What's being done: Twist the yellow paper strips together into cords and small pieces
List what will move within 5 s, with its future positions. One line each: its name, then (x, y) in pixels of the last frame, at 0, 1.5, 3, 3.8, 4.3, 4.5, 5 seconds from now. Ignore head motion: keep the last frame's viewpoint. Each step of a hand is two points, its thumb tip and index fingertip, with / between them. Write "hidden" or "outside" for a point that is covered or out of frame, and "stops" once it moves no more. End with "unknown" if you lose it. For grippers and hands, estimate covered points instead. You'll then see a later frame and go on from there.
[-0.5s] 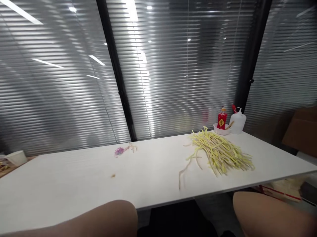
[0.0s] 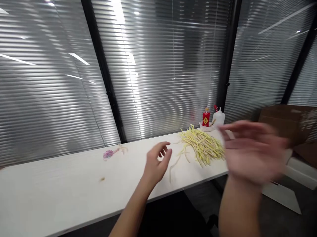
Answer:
pale pinkish-yellow strip: (174, 165) (156, 150) (145, 158) (144, 161) (144, 162) (144, 162) (147, 163)
left hand: (168, 158)/(168, 149) (147, 161)/(148, 163) (140, 159)/(140, 158) (142, 160)/(142, 157) (144, 161)/(143, 161) (144, 161)/(143, 161) (148, 165)/(147, 165)

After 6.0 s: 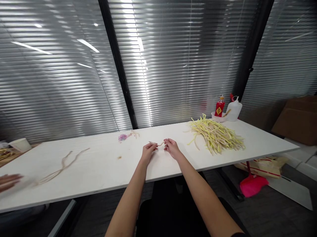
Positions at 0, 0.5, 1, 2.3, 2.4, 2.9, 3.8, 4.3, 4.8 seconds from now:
pale pinkish-yellow strip: (160, 145) (163, 142) (162, 142) (157, 146) (157, 146) (150, 143) stops
pale pinkish-yellow strip: (195, 138) (195, 138) (195, 138) (195, 138) (195, 138) (195, 138) (195, 138) (188, 135) (182, 132)
left hand: (157, 144)/(158, 145) (159, 146)/(160, 146) (158, 145)/(159, 146) (156, 144)/(155, 146) (156, 145)/(156, 146) (153, 142)/(152, 143) (148, 140)/(148, 138) (149, 141)/(150, 138) (150, 141)/(151, 139)
right hand: (166, 140)/(164, 140) (162, 144)/(161, 141) (162, 145)/(160, 142) (159, 147)/(157, 147) (159, 147)/(158, 148) (159, 148)/(158, 145) (182, 140)/(192, 138) unknown

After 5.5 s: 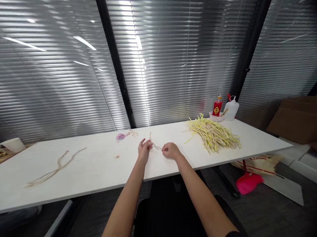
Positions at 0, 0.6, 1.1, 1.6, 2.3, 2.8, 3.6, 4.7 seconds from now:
pale pinkish-yellow strip: (156, 146) (150, 151) (145, 141) (159, 144) (161, 143) (161, 142) (154, 145) (153, 144)
left hand: (149, 141)/(145, 139) (146, 142)/(143, 141) (146, 141)/(145, 140) (158, 147)/(159, 144) (155, 144)/(155, 142) (148, 141)/(148, 140) (148, 140)/(148, 139) (147, 140)/(146, 142)
right hand: (164, 151)/(162, 153) (160, 155)/(158, 156) (168, 141)/(168, 138) (161, 143)/(160, 143) (164, 141)/(165, 140) (165, 141)/(165, 138) (161, 146)/(157, 145) (158, 148)/(156, 147)

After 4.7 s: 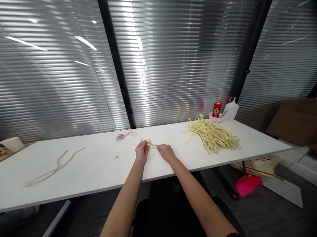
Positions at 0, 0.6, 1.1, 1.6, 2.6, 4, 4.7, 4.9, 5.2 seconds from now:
pale pinkish-yellow strip: (153, 145) (154, 143) (157, 142) (160, 142) (159, 144) (155, 146) stops
left hand: (147, 140)/(146, 142) (147, 141)/(146, 142) (153, 143)/(152, 144) (156, 146)/(155, 146) (154, 145)/(154, 143) stops
right hand: (158, 148)/(156, 147) (160, 146)/(158, 147) (162, 143)/(162, 140) (162, 141)/(160, 141) (161, 145)/(160, 146) (157, 147)/(157, 148) stops

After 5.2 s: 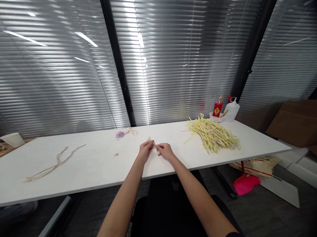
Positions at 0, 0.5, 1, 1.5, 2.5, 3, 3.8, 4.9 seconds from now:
pale pinkish-yellow strip: (149, 138) (149, 138) (149, 138) (150, 140) (156, 146) (158, 145) stops
pale pinkish-yellow strip: (155, 145) (155, 144) (158, 139) (161, 137) (159, 143) stops
left hand: (153, 141)/(154, 141) (153, 141)/(154, 141) (146, 141)/(145, 139) (148, 143)/(149, 145) (158, 146)/(158, 151) (159, 146)/(161, 148) (159, 148)/(161, 149) (156, 143)/(158, 145)
right hand: (156, 146)/(155, 148) (155, 147)/(154, 147) (159, 143)/(158, 145) (161, 140)/(160, 142) (159, 142)/(158, 142) (161, 141)/(161, 144) (161, 141)/(161, 144) (161, 141)/(162, 141)

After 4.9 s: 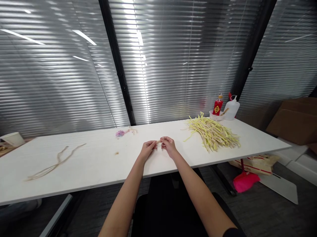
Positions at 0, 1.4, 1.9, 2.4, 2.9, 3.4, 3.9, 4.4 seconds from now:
left hand: (156, 142)/(158, 143) (156, 143)/(158, 144) (158, 144)/(160, 144) (161, 146)/(161, 149) (160, 145)/(160, 150) (161, 146)/(161, 150) (157, 147)/(156, 151) (159, 145)/(160, 150)

